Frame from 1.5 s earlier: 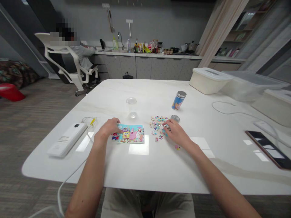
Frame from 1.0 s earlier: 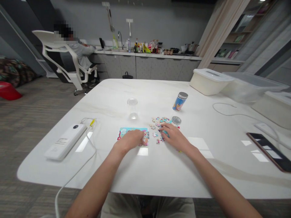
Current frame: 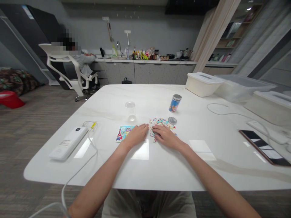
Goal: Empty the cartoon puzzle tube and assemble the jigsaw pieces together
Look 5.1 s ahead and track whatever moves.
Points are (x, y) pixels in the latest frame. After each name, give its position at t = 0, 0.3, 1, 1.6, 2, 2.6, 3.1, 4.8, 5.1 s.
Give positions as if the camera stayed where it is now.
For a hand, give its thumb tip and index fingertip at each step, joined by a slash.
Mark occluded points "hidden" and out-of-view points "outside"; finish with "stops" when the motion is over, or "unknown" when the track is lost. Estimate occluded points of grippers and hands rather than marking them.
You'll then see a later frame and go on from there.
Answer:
cartoon puzzle reference picture: (128, 133) (128, 133) (128, 133) (128, 133) (128, 133) (128, 133) (128, 133) hidden (125, 147)
left hand: (144, 132)/(149, 128) (147, 128)/(148, 128) (149, 125)/(149, 124) (149, 126)/(149, 126) (151, 127)/(149, 126) (152, 132)/(150, 131) (151, 133)/(151, 131) unknown

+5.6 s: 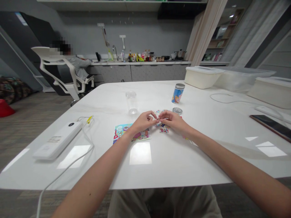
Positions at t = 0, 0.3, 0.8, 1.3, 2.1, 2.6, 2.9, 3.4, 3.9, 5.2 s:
left hand: (160, 121)/(156, 121) (161, 121)/(157, 122) (159, 121)/(156, 123) (154, 116)/(153, 120) (155, 118)/(155, 123) (156, 119)/(155, 123) (156, 119)/(155, 123) (157, 116)/(155, 121) (153, 119)/(153, 121) (153, 118)/(153, 121)
right hand: (159, 121)/(158, 119) (158, 121)/(159, 119) (159, 120)/(160, 118) (163, 120)/(159, 121) (168, 117)/(162, 115) (166, 118)/(162, 121) (165, 118)/(161, 120) (161, 121)/(154, 121) (160, 124)/(153, 125) (159, 126)/(152, 123)

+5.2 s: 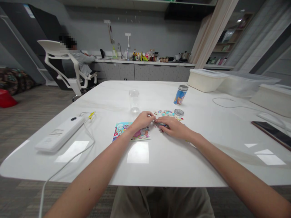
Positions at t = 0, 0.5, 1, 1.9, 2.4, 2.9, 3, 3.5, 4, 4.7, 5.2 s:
left hand: (155, 118)/(155, 121) (155, 117)/(155, 121) (154, 118)/(152, 120) (161, 128)/(158, 125) (156, 124)/(154, 123) stops
right hand: (160, 126)/(153, 123) (163, 119)/(159, 116) (170, 118)/(165, 119) (171, 116)/(168, 118) (165, 123)/(160, 125) (177, 114)/(171, 113) (177, 115)/(171, 114) (174, 116)/(171, 115) (173, 117)/(172, 119) (175, 115)/(172, 114) (176, 117)/(175, 117)

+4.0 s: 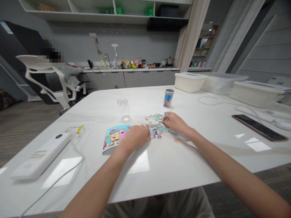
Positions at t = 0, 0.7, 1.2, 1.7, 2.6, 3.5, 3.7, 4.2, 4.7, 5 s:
right hand: (163, 121)/(163, 122) (165, 118)/(162, 118) (167, 120)/(166, 120) (163, 121)/(163, 121) (162, 122)/(159, 120) (163, 122)/(158, 121) (164, 122)/(159, 121) (163, 123)/(158, 122) (155, 122)/(151, 121) (155, 121)/(153, 122)

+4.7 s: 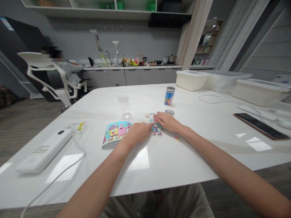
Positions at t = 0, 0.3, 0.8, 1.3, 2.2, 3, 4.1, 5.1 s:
left hand: (150, 128)/(151, 127) (147, 125)/(146, 124) (141, 119)/(142, 119) (144, 118)/(144, 118) (146, 124)/(148, 126) (147, 125)/(148, 127) stops
right hand: (155, 119)/(152, 119) (155, 119)/(153, 120) (155, 121)/(154, 125) (156, 121)/(155, 125) (157, 122)/(153, 121) (157, 120)/(155, 121) (158, 118)/(156, 117) (157, 122)/(156, 122)

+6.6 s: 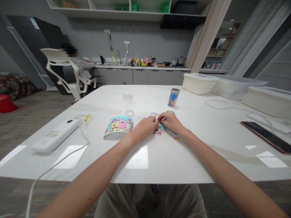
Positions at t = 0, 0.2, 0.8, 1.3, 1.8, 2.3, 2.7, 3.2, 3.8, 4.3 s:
left hand: (158, 127)/(156, 127) (156, 125)/(155, 128) (149, 121)/(150, 122) (156, 130)/(155, 130) (152, 121)/(152, 124) (144, 121)/(146, 122) (146, 122)/(145, 127) (149, 123)/(147, 126) (152, 125)/(153, 126) (155, 124)/(158, 123)
right hand: (162, 121)/(157, 122) (165, 117)/(159, 118) (167, 124)/(164, 122) (164, 124)/(161, 124) (162, 121)/(160, 122) (168, 117)/(164, 119) (174, 118)/(172, 119) (171, 119)/(171, 120) (168, 120)/(166, 121) (157, 120)/(154, 122)

